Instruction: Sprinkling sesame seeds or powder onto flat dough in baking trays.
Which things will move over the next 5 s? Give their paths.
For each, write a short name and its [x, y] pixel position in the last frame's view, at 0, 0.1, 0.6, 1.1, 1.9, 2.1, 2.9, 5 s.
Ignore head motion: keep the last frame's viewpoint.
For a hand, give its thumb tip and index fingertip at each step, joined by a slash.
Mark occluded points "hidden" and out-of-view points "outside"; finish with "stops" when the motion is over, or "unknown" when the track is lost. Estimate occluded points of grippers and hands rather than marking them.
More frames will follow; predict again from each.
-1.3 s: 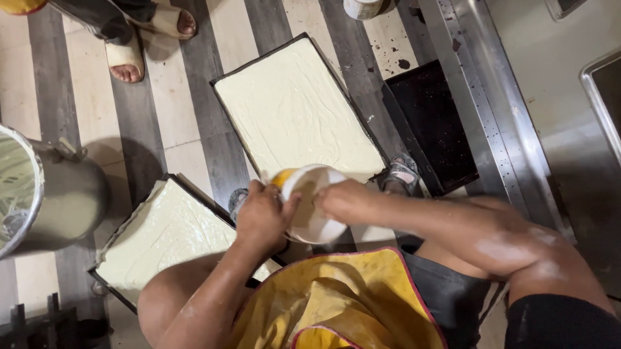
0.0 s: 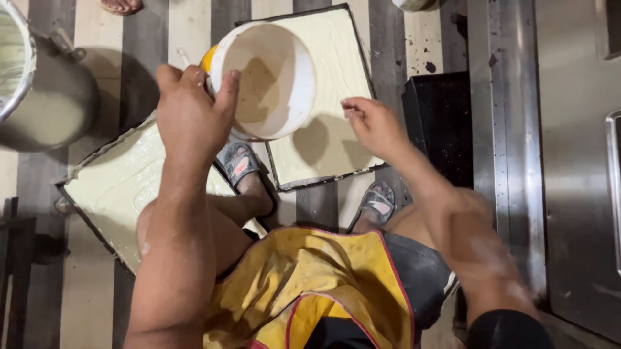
white plastic tub of sesame seeds: [262, 81] [269, 81] [369, 65] [434, 72] [433, 118] [429, 115] [442, 39] hidden
round plastic tub lid: [209, 60] [213, 58] [286, 40] [386, 17] [429, 104] [422, 106] [437, 38] hidden
left hand: [233, 75]/[205, 83] [238, 72]/[209, 78] [322, 56]/[290, 66] [348, 94]/[355, 84] [339, 81]/[334, 71] [331, 87]/[324, 76] [338, 73]/[332, 61] unknown
right hand: [351, 110]/[346, 103] [349, 114]/[351, 106] [376, 98]/[370, 98] [395, 119]/[399, 108] [391, 132]/[391, 119] [387, 136]/[386, 121] [385, 112]/[388, 98] unknown

